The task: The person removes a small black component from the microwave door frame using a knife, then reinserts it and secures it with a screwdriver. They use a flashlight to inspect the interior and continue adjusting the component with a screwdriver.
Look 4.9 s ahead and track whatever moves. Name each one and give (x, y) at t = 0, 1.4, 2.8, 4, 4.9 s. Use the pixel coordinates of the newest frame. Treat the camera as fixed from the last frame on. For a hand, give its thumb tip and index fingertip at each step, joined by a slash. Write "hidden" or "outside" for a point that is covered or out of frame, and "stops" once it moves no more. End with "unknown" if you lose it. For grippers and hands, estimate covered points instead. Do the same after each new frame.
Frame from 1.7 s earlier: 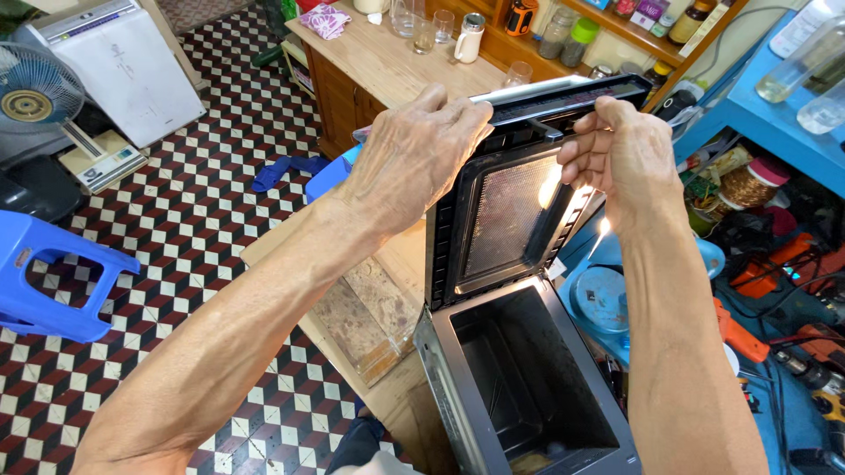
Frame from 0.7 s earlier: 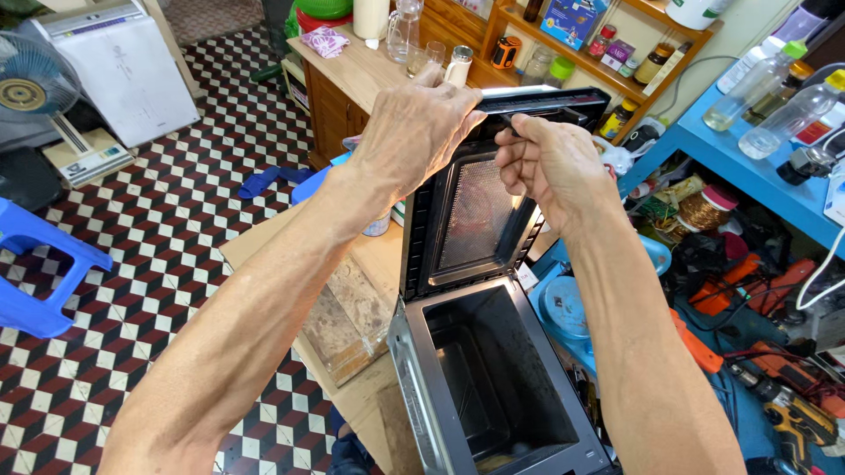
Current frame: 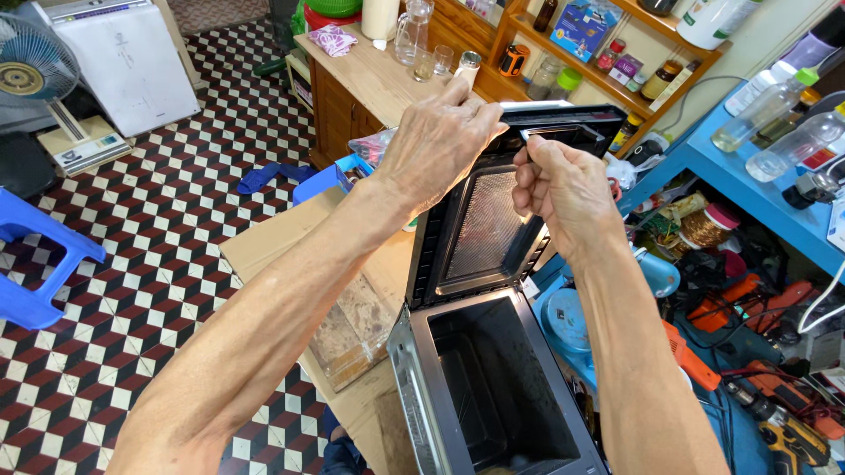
black microwave door with mesh window: (491, 211) (498, 212) (516, 215) (512, 229) (513, 222)
black plastic door latch with two hooks: (552, 133) (569, 136) (553, 148) (579, 158) (572, 154)
left hand: (500, 132)/(485, 117) (506, 140)/(495, 118) (514, 147)/(509, 117) (559, 145)/(553, 132) (557, 141)/(564, 122)
right hand: (533, 138)/(521, 164) (555, 132)/(552, 157) (599, 130)/(593, 136) (595, 147)/(576, 168) (593, 142)/(572, 159)

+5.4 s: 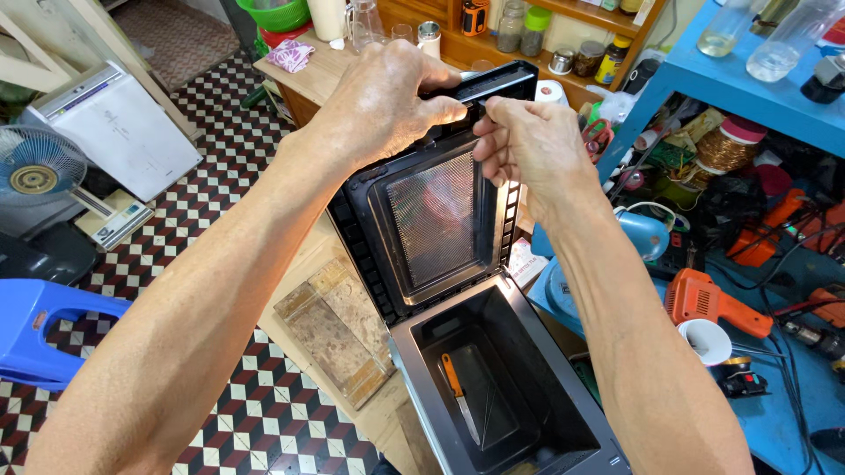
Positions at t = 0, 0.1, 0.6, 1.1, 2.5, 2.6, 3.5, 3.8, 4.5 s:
black microwave door with mesh window: (433, 208) (433, 211) (417, 212) (402, 209) (376, 203) (375, 200) (396, 207) (409, 209) (440, 201)
black plastic door latch with two hooks: (473, 115) (474, 114) (449, 116) (431, 106) (426, 98) (431, 101) (436, 118) (442, 119) (442, 133)
left hand: (457, 107)/(466, 81) (458, 103)/(462, 84) (388, 133)/(394, 98) (377, 118)/(377, 88) (360, 120)/(359, 95) (358, 123)/(357, 93) (356, 144)/(342, 106) (359, 145)/(351, 114) (368, 154)/(380, 127)
right hand: (491, 108)/(481, 132) (493, 107)/(482, 132) (461, 115)/(440, 167) (413, 111)/(405, 142) (414, 92)/(412, 127) (430, 88)/(424, 131) (427, 130)/(406, 158) (421, 128)/(408, 163) (402, 140)/(404, 153)

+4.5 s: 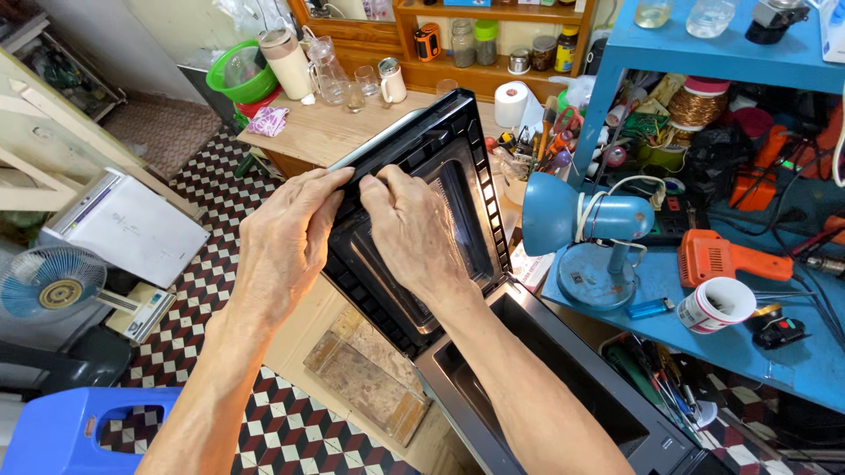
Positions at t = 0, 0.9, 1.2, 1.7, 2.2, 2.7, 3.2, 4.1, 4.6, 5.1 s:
black microwave door with mesh window: (416, 224) (410, 224) (408, 224) (380, 227) (376, 230) (370, 231) (370, 237) (386, 246) (387, 243) (362, 253)
black plastic door latch with two hooks: (403, 161) (398, 163) (397, 164) (389, 143) (386, 139) (378, 137) (379, 133) (388, 137) (380, 137) (368, 141)
left hand: (338, 198)/(342, 171) (334, 198)/(336, 171) (334, 196)/(336, 169) (332, 180)/(323, 162) (337, 169)/(324, 149) (335, 168)/(321, 151) (337, 162)/(325, 154) (356, 206)/(341, 161) (356, 193)/(346, 154) (326, 189)/(315, 164)
right hand: (366, 178)/(373, 188) (365, 184)/(377, 174) (365, 182)/(374, 175) (379, 174)/(374, 150) (375, 159)/(372, 146) (368, 155)/(366, 147) (377, 153)/(371, 139) (377, 154)/(376, 142) (377, 160)/(367, 141) (363, 158)/(353, 142)

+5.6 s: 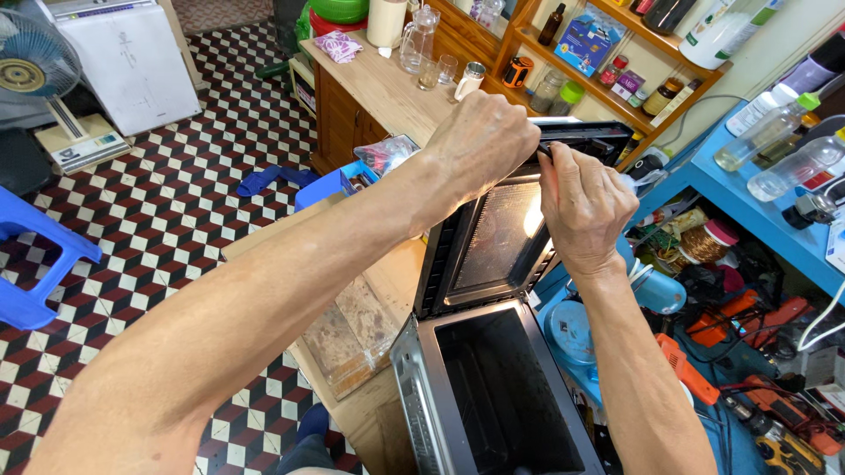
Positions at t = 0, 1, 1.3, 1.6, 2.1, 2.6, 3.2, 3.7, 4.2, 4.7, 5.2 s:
black microwave door with mesh window: (499, 224) (499, 229) (518, 233) (527, 236) stops
black plastic door latch with two hooks: (562, 148) (558, 149) (581, 171) (571, 173) (556, 179) (555, 175) (554, 175) (554, 177) (558, 176) (558, 174) (570, 171)
left hand: (508, 143)/(498, 146) (517, 145)/(506, 142) (535, 174)/(544, 143) (526, 187)/(544, 152) (526, 193)/(545, 140) (524, 192)/(544, 130) (527, 192)/(538, 139) (527, 193)/(539, 141) (527, 192)/(536, 137) (530, 191)/(541, 136) (526, 185)/(536, 136)
right hand: (543, 156)/(555, 146) (536, 158)/(548, 144) (569, 197)/(585, 172) (630, 179)/(619, 171) (585, 173)/(584, 163) (582, 172)/(588, 165) (581, 178)/(591, 167) (586, 181)/(591, 172) (591, 179)/(596, 172) (592, 176)/(594, 170) (607, 171)/(605, 167)

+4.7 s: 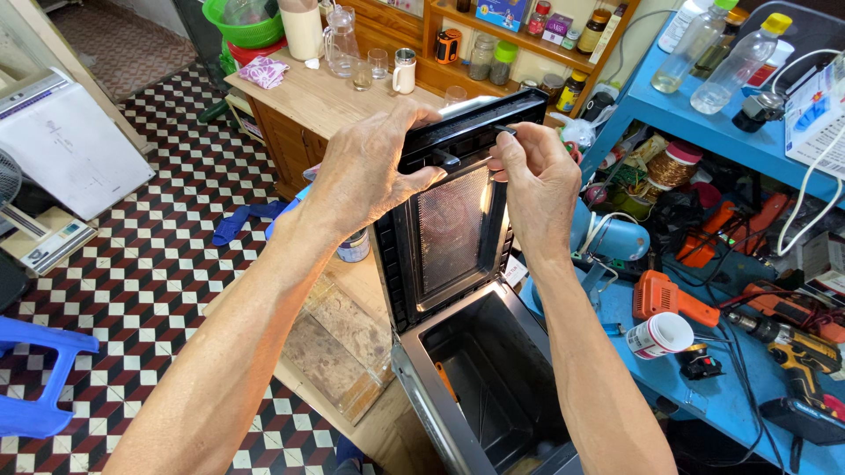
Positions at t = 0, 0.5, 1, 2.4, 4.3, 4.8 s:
black flashlight with gold rim: (700, 363) (700, 363) (700, 363) (700, 363) hidden (557, 299)
left hand: (442, 174)/(432, 116) (434, 170)/(426, 117) (410, 159)/(404, 143) (408, 159)/(398, 148) (379, 166)/(382, 150) (448, 196)/(372, 127)
right hand: (505, 138)/(508, 131) (518, 129)/(518, 124) (509, 138)/(512, 130) (449, 167)/(461, 149) unknown

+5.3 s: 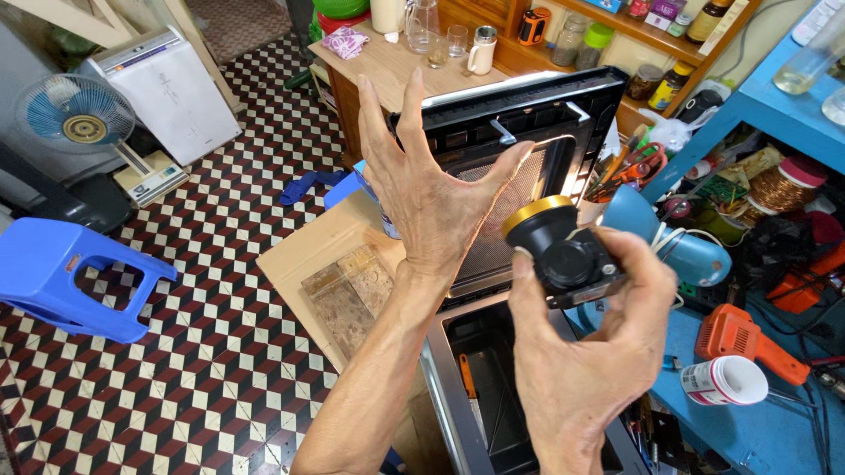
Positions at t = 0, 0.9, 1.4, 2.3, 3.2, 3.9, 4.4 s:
black microwave door with mesh window: (504, 191) (506, 184) (503, 182) (489, 159) (490, 157) (504, 156) (499, 156)
black flashlight with gold rim: (562, 253) (577, 229) (554, 221) (524, 188) (541, 188) (537, 201) (510, 209)
left hand: (526, 146)/(412, 75) (520, 135)/(411, 70) (510, 134)/(415, 69) (517, 133)/(410, 63) (507, 139)/(404, 72) (513, 166)/(401, 82) (497, 151)/(399, 88)
right hand: (518, 256)/(606, 230) (529, 234)/(621, 200) (508, 228)/(594, 192) (483, 186)/(563, 146) (497, 195)/(580, 153) (484, 213)/(562, 172) (462, 222)/(532, 178)

